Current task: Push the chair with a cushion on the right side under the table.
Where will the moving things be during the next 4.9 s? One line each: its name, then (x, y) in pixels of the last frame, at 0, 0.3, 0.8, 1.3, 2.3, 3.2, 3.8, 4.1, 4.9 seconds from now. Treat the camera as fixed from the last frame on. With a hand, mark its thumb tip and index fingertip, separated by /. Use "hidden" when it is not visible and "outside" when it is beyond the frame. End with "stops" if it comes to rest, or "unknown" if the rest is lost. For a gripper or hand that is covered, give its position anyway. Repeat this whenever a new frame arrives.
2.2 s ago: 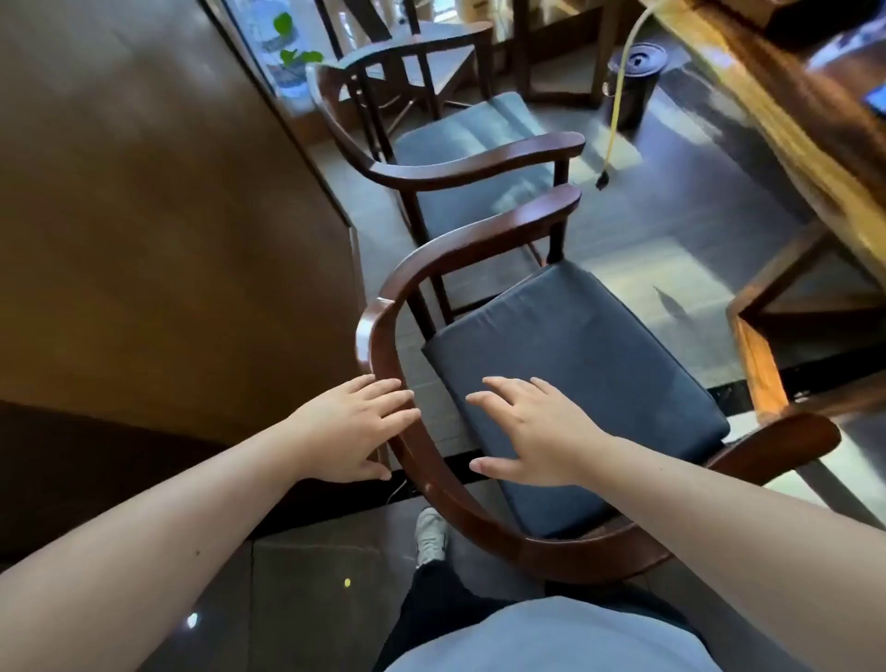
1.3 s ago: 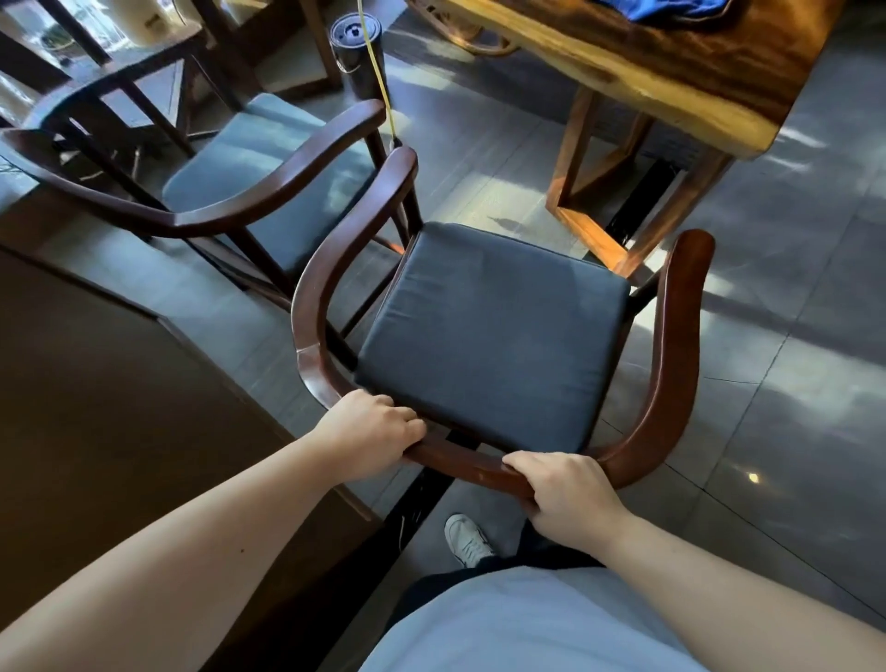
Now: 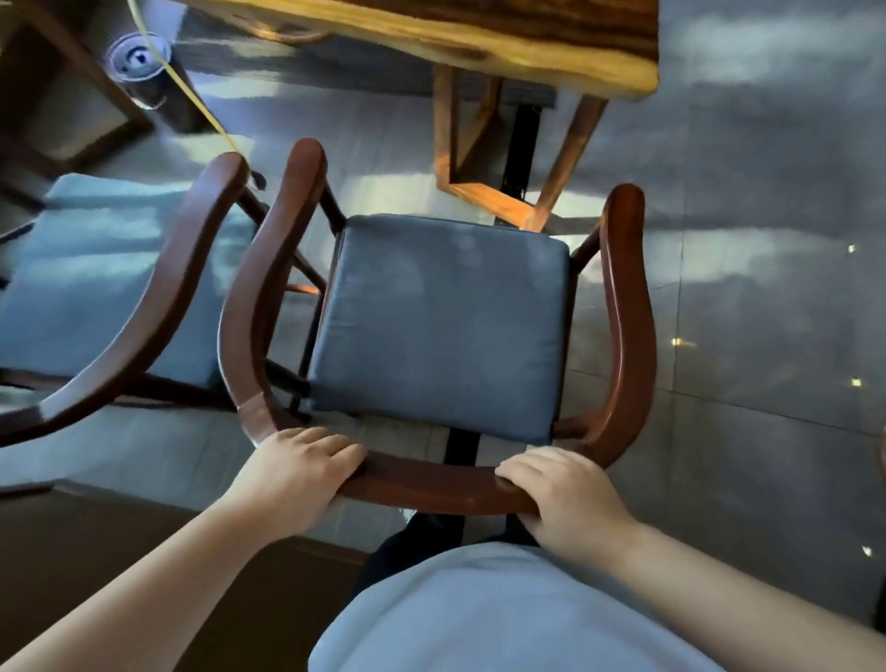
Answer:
wooden armchair with blue cushion: (438, 333) (426, 330) (409, 294) (419, 288) (464, 258) (462, 235) (464, 226) (461, 222) (454, 219)
left hand: (349, 484)/(363, 459) (357, 477)/(357, 469) (288, 397)/(302, 382) (347, 412)/(353, 403) (406, 369)/(409, 351) (365, 332)/(385, 301) (405, 310)/(392, 295) (384, 305)/(380, 280) (369, 285)/(370, 266)
right hand: (524, 510)/(502, 481) (517, 504)/(502, 477) (447, 448)/(427, 419) (507, 439)/(500, 425) (526, 378)/(515, 357) (478, 339)/(492, 330) (503, 321)/(511, 311) (488, 313)/(502, 300) (544, 310)/(538, 298)

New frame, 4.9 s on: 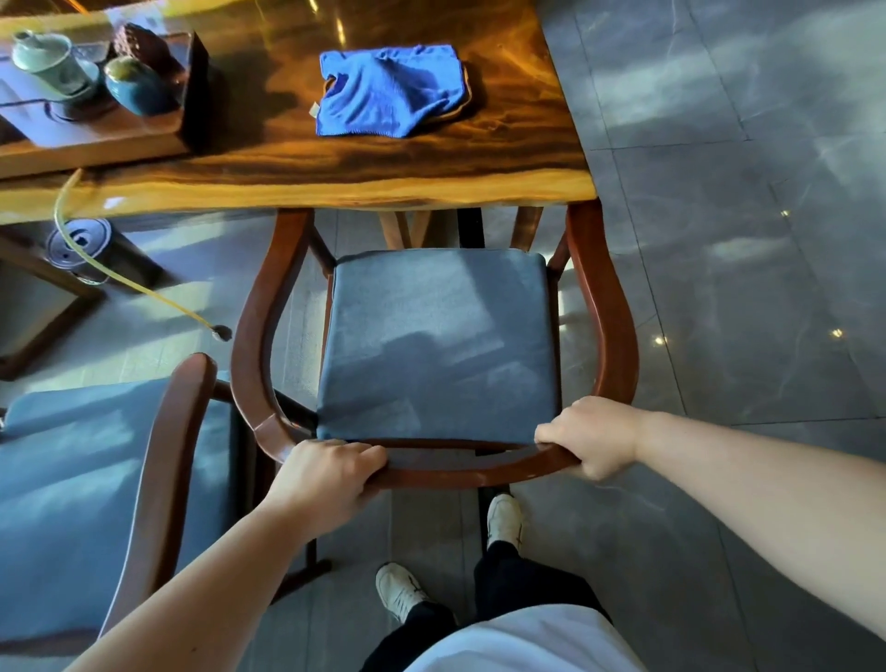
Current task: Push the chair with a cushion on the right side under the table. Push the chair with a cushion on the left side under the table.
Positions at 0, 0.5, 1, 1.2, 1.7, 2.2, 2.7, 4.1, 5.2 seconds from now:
wooden armchair with blue cushion: (439, 353) (438, 354) (444, 358) (445, 357) (436, 331) stops
wooden armchair with blue cushion: (108, 513) (108, 513) (108, 513) (108, 513) (108, 513) (108, 513) (108, 513) (135, 488) (158, 442)
left hand: (377, 490)/(372, 470) (378, 487)/(379, 466) (395, 500)/(385, 483) (396, 505)/(390, 483) (359, 544)/(333, 465) outside/(133, 622) outside outside outside
right hand: (565, 463)/(557, 454) (564, 464)/(560, 460) (584, 467)/(574, 463) (580, 476)/(563, 464) (408, 529)/(370, 452) (240, 596)/(181, 548) (144, 635)/(90, 604) (79, 615)/(148, 531) (102, 555)/(157, 509)

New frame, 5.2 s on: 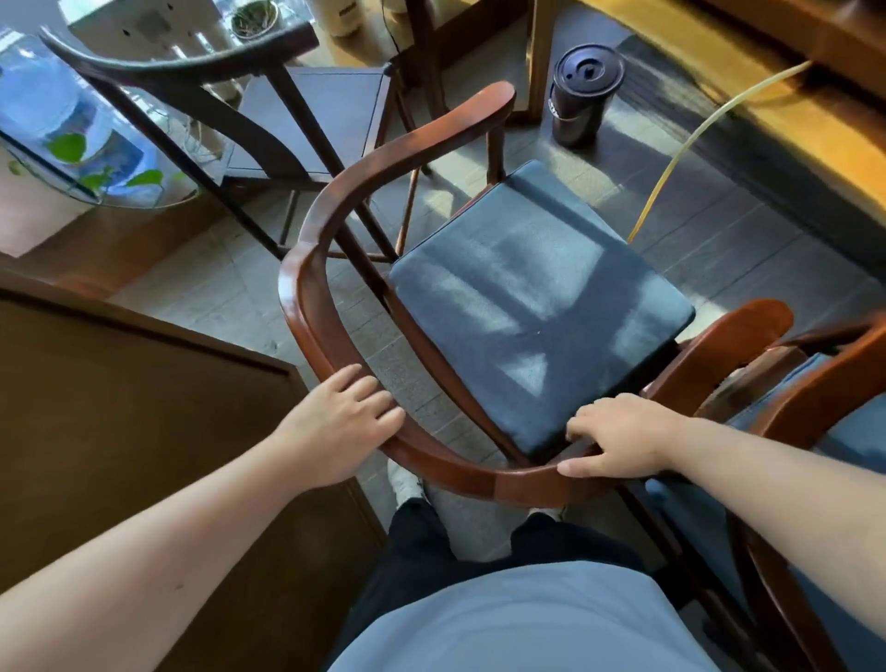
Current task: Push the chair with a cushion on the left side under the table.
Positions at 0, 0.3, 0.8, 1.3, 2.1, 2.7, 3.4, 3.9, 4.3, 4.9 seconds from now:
wooden armchair with blue cushion: (526, 316) (519, 306) (517, 308) (512, 303) (522, 281) (568, 258) (604, 253) (598, 257) (601, 255) (527, 180)
left hand: (377, 440)/(397, 415) (333, 396)/(357, 359) (310, 351)/(338, 324) (318, 339)/(315, 318) (326, 283)/(330, 262) (400, 258)/(406, 233) (462, 257)/(463, 233) (459, 262)/(463, 232) (457, 259)/(478, 229) (377, 171)/(411, 123)
right hand: (558, 466)/(575, 441) (418, 448)/(437, 416) (362, 448)/(391, 414) (374, 443)/(396, 420) (378, 378)/(397, 371) (456, 341)/(477, 334) (531, 334)/(546, 331) (519, 338)/(531, 335) (514, 335)/(538, 325) (418, 213)/(462, 167)

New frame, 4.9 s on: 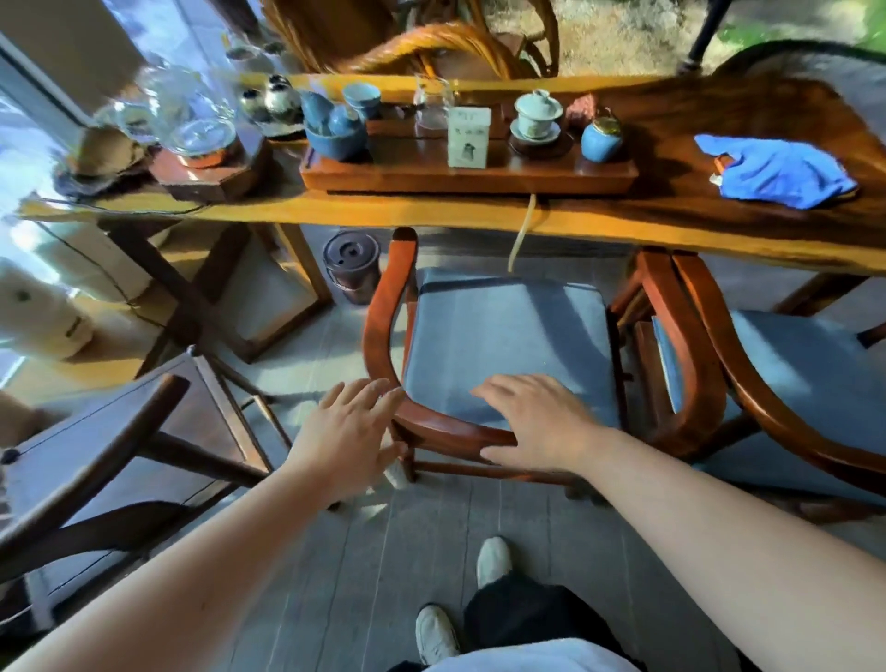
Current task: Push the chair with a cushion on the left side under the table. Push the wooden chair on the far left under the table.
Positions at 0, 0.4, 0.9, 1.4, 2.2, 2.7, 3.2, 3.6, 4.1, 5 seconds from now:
wooden chair without cushion: (125, 478) (125, 478) (125, 478) (97, 474) (107, 471) (96, 475) (129, 457) (152, 443) (148, 446) (229, 394)
left hand: (403, 448)/(400, 389) (277, 438)/(250, 390) (41, 555)/outside outside outside outside outside outside outside (23, 457)/(43, 452)
right hand: (480, 450)/(473, 390) (354, 410)/(329, 354) (159, 465)/(122, 424) (12, 534)/(7, 499) (48, 535)/(55, 521) (59, 531)/(85, 512) (66, 554)/(79, 537) (76, 544)/(93, 527) (70, 554)/(95, 541) (147, 477)/(172, 458)

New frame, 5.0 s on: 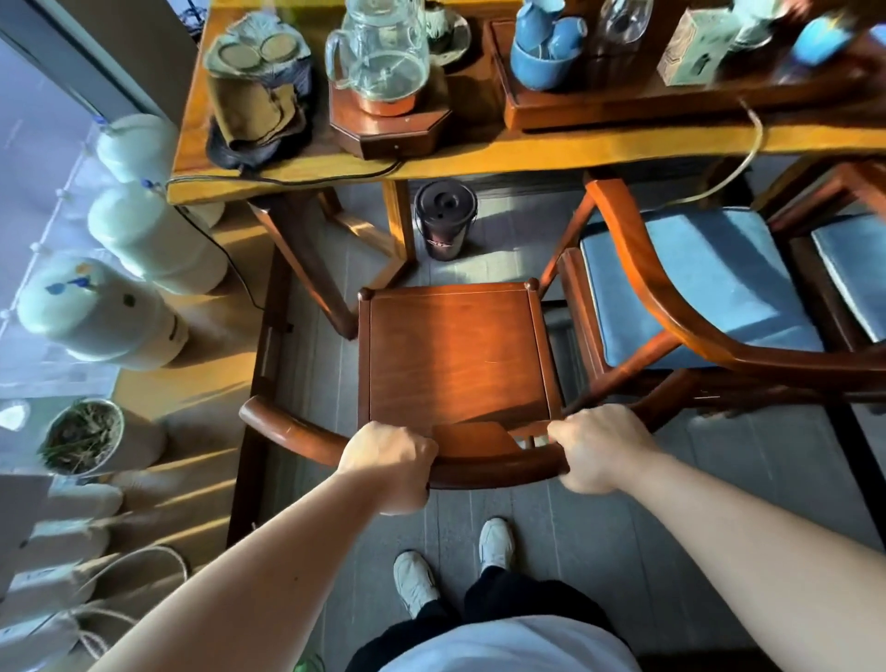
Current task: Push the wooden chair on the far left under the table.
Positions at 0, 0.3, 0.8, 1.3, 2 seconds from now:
wooden chair without cushion: (454, 371) (461, 341) (486, 286) (488, 292) (479, 295)
left hand: (412, 471)/(416, 462) (419, 431)/(422, 419) (419, 378)/(419, 374) (418, 381)/(424, 380) (460, 401)/(447, 362)
right hand: (556, 466)/(555, 443) (551, 425)/(552, 406) (558, 366)/(551, 358) (557, 382)/(552, 367) (541, 400)/(540, 356)

